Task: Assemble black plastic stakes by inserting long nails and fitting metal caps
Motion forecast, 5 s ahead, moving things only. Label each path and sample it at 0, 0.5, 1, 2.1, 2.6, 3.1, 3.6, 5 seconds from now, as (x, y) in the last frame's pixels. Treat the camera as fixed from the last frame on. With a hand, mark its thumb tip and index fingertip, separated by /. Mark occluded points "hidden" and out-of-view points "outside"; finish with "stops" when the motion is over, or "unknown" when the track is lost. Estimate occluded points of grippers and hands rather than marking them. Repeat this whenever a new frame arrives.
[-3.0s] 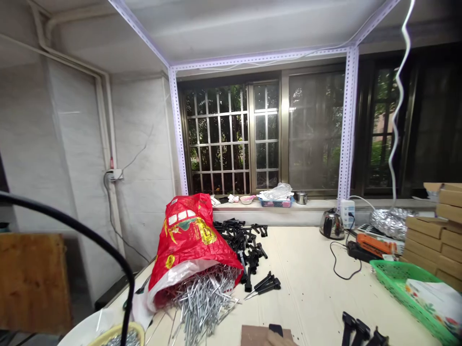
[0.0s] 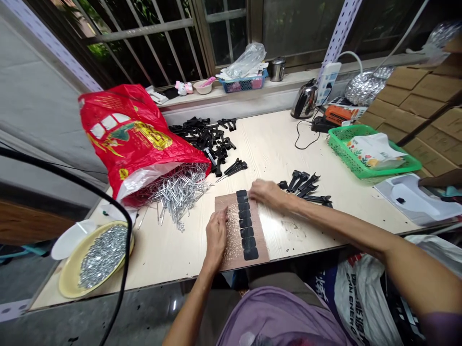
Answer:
pair of black stakes with nails: (238, 169) (238, 169) (238, 169) (238, 171) (236, 193) (236, 211) (244, 208) (254, 209)
left hand: (223, 213)/(231, 212) (222, 214)/(230, 216) (223, 213)/(231, 218) (178, 239)/(183, 234) (181, 226)/(184, 228) (193, 216)/(195, 216) (204, 213)/(205, 209) (219, 209)/(221, 210)
right hand: (252, 203)/(253, 206) (254, 214)/(256, 220) (252, 205)/(252, 210) (228, 181)/(229, 182) (218, 197)/(210, 195) (211, 216)/(204, 214) (219, 211)/(219, 212) (230, 210)/(234, 212)

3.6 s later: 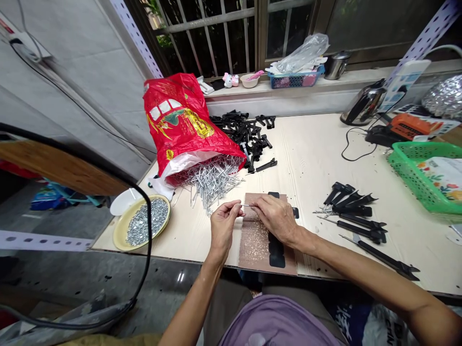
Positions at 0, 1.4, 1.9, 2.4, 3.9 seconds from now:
pair of black stakes with nails: (273, 209) (285, 212) (285, 214) (311, 221) hidden
left hand: (238, 205)/(238, 202) (253, 205)/(252, 206) (258, 206)/(257, 206) (257, 210)/(251, 198) (243, 214)/(241, 205)
right hand: (253, 207)/(251, 207) (262, 208)/(265, 211) (267, 210)/(265, 211) (287, 219)/(285, 224) (266, 172)/(267, 172)

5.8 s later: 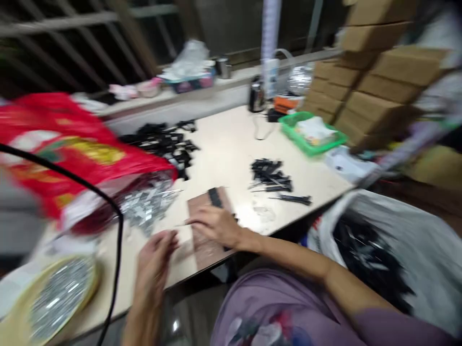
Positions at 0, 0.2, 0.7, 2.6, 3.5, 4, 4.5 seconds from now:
black plastic stake with nail: (211, 224) (208, 225) (205, 228) hidden (243, 204) hidden hidden
bundle of assembled black stakes: (270, 176) (270, 176) (270, 176) (270, 176) (270, 176) (261, 172) (264, 171)
left hand: (178, 230)/(175, 232) (173, 229)/(173, 228) (167, 233)/(168, 231) unknown

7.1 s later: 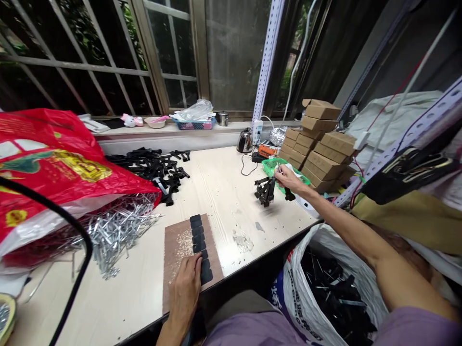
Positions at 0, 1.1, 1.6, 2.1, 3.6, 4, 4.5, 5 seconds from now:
long black stake with nail: (287, 191) (264, 191) (330, 195) hidden hidden hidden hidden hidden
pile of black plastic stake bodies: (150, 171) (150, 171) (150, 171) (150, 171) (159, 181) (156, 182) (167, 175) (165, 173)
left hand: (202, 262)/(202, 254) (202, 264)/(202, 254) (201, 264)/(201, 255) (194, 269)/(201, 263) (114, 155)/(111, 155) (124, 158)/(121, 162) (151, 165)/(152, 168) (110, 160)/(112, 163)
right hand: (275, 174)/(278, 174) (263, 189)/(265, 186) (328, 206)/(328, 205) unknown

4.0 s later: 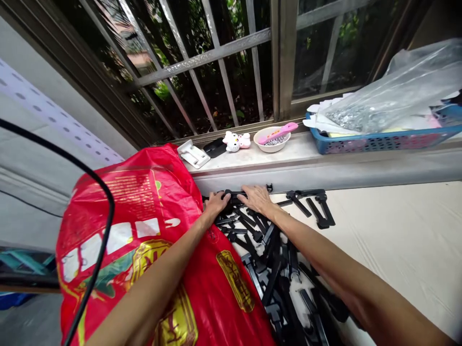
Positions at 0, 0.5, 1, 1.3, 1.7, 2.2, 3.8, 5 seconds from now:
pile of black plastic stake bodies: (274, 259) (312, 283) (306, 276) (306, 276) (312, 283) (309, 287) outside outside
left hand: (229, 194)/(225, 194) (272, 236)/(270, 232) (214, 195)/(216, 196) (217, 196)/(219, 197) (214, 204)/(217, 203) (216, 214)/(219, 214) unknown
right hand: (240, 195)/(243, 191) (278, 205)/(284, 208) (272, 183)/(275, 182) (304, 177)/(303, 182) (306, 205)/(303, 191) (313, 224)/(300, 217) (286, 244)/(288, 253) (244, 255)/(241, 254)

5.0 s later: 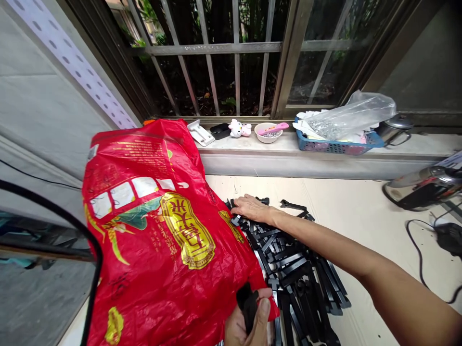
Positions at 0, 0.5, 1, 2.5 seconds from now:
right hand: (238, 213)/(234, 213) (253, 206)/(247, 202) (292, 209)/(291, 205) outside

